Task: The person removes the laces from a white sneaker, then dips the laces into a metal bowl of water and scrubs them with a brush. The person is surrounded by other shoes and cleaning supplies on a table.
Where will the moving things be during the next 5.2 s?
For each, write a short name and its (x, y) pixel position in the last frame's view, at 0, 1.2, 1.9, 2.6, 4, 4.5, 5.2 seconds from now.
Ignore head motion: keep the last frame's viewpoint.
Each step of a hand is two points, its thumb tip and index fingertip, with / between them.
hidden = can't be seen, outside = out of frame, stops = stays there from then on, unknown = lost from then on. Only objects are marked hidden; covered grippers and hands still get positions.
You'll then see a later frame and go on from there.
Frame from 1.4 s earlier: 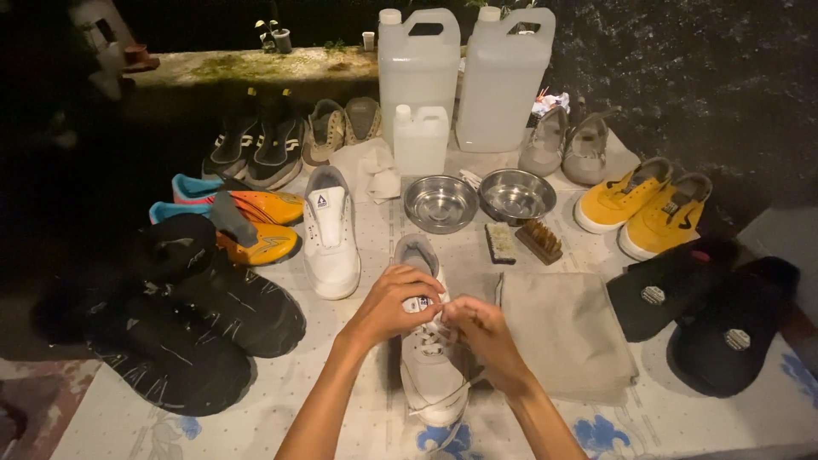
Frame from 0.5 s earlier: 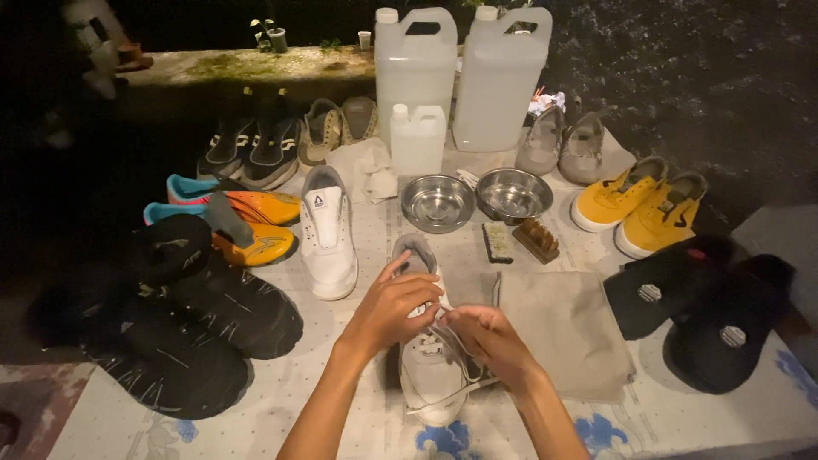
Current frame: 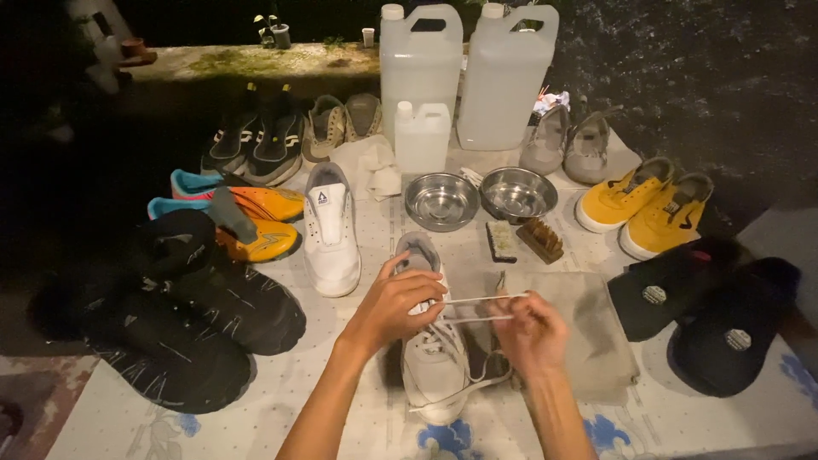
white shoelace: (456, 327) (443, 330) (461, 339) (434, 333) (425, 325) (430, 327) (439, 330)
left hand: (443, 303)/(441, 302) (442, 305)/(440, 306) (442, 307)/(435, 310) (414, 318)/(421, 298) (427, 350)/(413, 314) (427, 353)/(418, 314) (422, 348)/(420, 315)
right hand: (524, 298)/(525, 320) (454, 298)/(460, 279) (501, 289)/(502, 267) (443, 324)/(440, 317) (418, 328)/(438, 327) (423, 340)/(439, 340) (458, 322)/(461, 327)

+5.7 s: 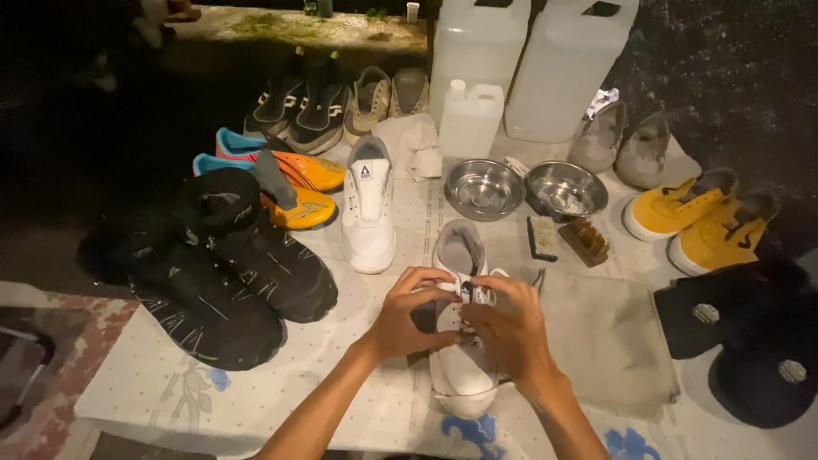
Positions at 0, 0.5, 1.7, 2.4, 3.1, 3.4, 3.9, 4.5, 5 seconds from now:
white shoelace: (467, 325) (486, 317) (475, 323) (464, 319) (478, 311) (470, 318) (461, 324) (463, 332) (467, 345)
left hand: (462, 335)/(462, 301) (462, 335)/(463, 302) (460, 323)/(462, 302) (447, 297)/(464, 272) (462, 322)/(464, 281) (436, 303)/(454, 302) (433, 326)/(451, 307) (453, 330)/(475, 316) (456, 325)/(435, 334)
right hand: (468, 313)/(464, 317) (521, 299)/(525, 292) (507, 300)/(506, 290) (465, 311)/(463, 309) (504, 286)/(501, 283) (492, 313)/(487, 313) (484, 319)/(484, 306) (455, 379)/(452, 353) (480, 323)/(468, 322)

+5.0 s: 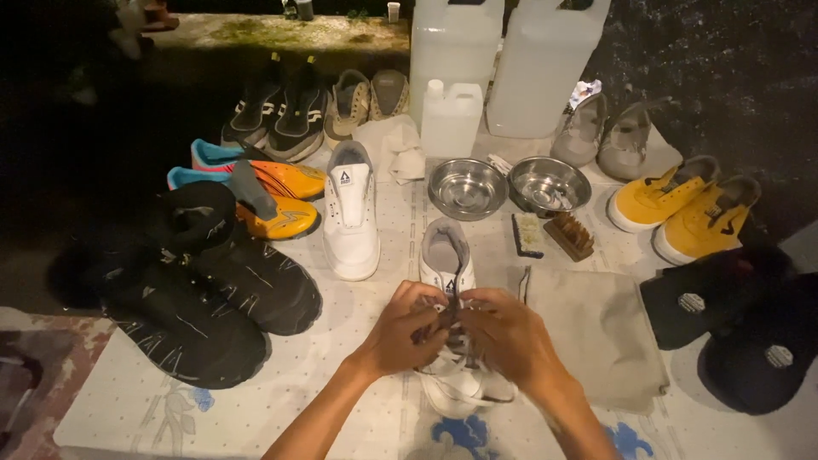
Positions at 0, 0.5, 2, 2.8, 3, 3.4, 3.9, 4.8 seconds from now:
white shoelace: (455, 349) (459, 347) (455, 343) (458, 343) (459, 343) (465, 346) (466, 341) (454, 315)
left hand: (442, 329)/(422, 340) (453, 340)/(462, 314) (457, 339)/(465, 298) (454, 339)/(465, 297) (455, 340)/(464, 295) (457, 341)/(464, 297) (443, 335)/(431, 338) (373, 219)/(378, 237)
right hand: (468, 326)/(456, 325) (464, 326)/(461, 319) (461, 311)/(473, 317) (466, 311)/(482, 322) (466, 309)/(466, 318) (482, 311)/(490, 326) (470, 307)/(473, 321) (476, 316)/(472, 322)

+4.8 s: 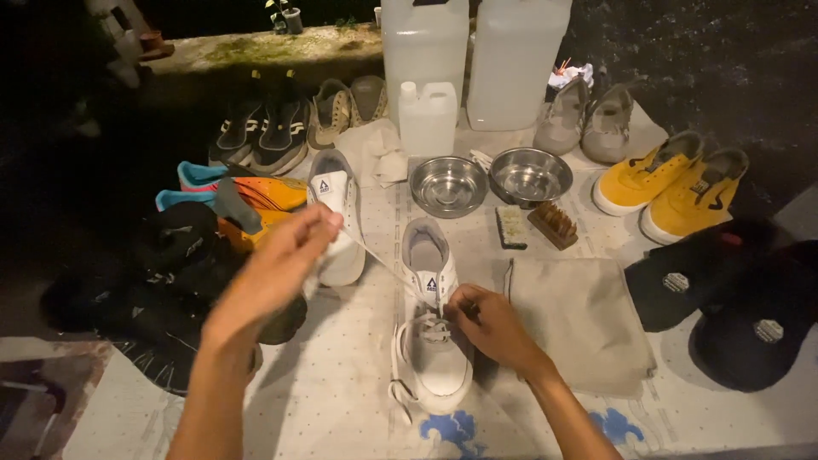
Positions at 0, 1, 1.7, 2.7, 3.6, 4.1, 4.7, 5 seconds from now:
white shoelace: (419, 313) (430, 324) (433, 325) (436, 323) (437, 327) (446, 321) (439, 326) (446, 320)
left hand: (331, 225)/(341, 242) (446, 312)/(446, 304) stops
right hand: (454, 312)/(450, 318) (457, 308)/(457, 307) (456, 307)/(452, 306) (463, 295)/(460, 297) (463, 312)/(455, 303) (496, 280)/(496, 282) (466, 312)/(461, 309) (495, 283)/(496, 293)

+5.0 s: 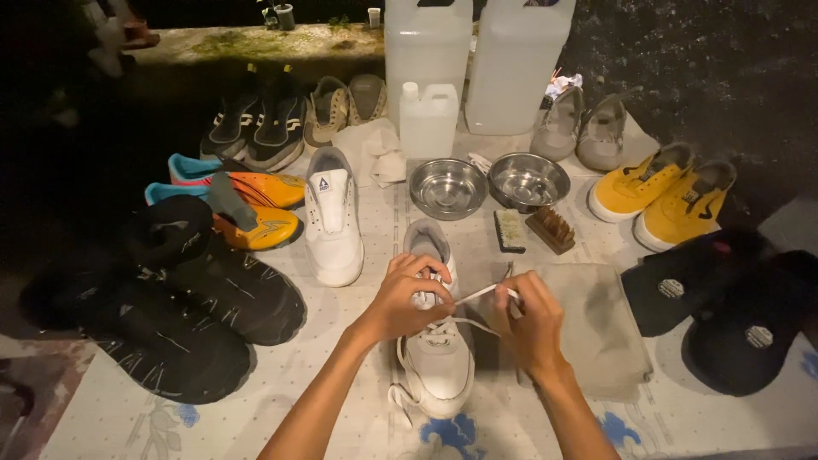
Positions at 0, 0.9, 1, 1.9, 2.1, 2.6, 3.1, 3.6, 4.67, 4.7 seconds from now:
white shoelace: (449, 322) (446, 324) (449, 321) (445, 327) (445, 326) (448, 325) (443, 328) (447, 328) (434, 331) (434, 331)
left hand: (454, 310)/(449, 305) (454, 309)/(448, 306) (453, 307)/(447, 305) (450, 311)/(449, 306) (452, 309)/(449, 307) (451, 312)/(447, 306) (452, 313)/(446, 307) (452, 308)/(449, 305) (424, 326)/(410, 324) (423, 325)/(409, 324)
right hand: (499, 285)/(499, 295) (466, 300)/(467, 302) (496, 281)/(497, 284) (460, 312)/(454, 308) (463, 309)/(465, 309) (472, 303)/(464, 289) (463, 305)/(459, 308) (487, 287)/(485, 289) (442, 334)/(432, 322) (442, 332)/(430, 322)

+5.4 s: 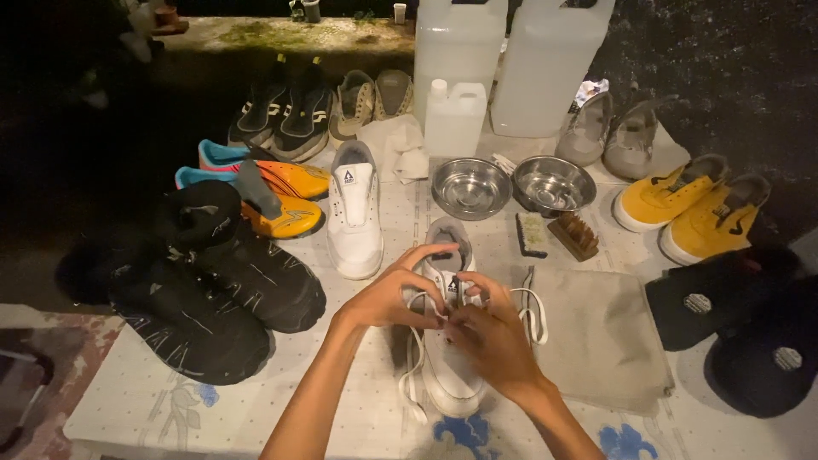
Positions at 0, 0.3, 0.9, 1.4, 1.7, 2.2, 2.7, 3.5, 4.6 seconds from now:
right hand: (448, 326)/(451, 326) (449, 325)/(450, 331) (462, 329)/(463, 340) (445, 320)/(449, 325) (474, 328)/(473, 330) (451, 321)/(450, 327) (489, 314)/(487, 321) (460, 316)/(485, 259) (462, 324)/(471, 276)

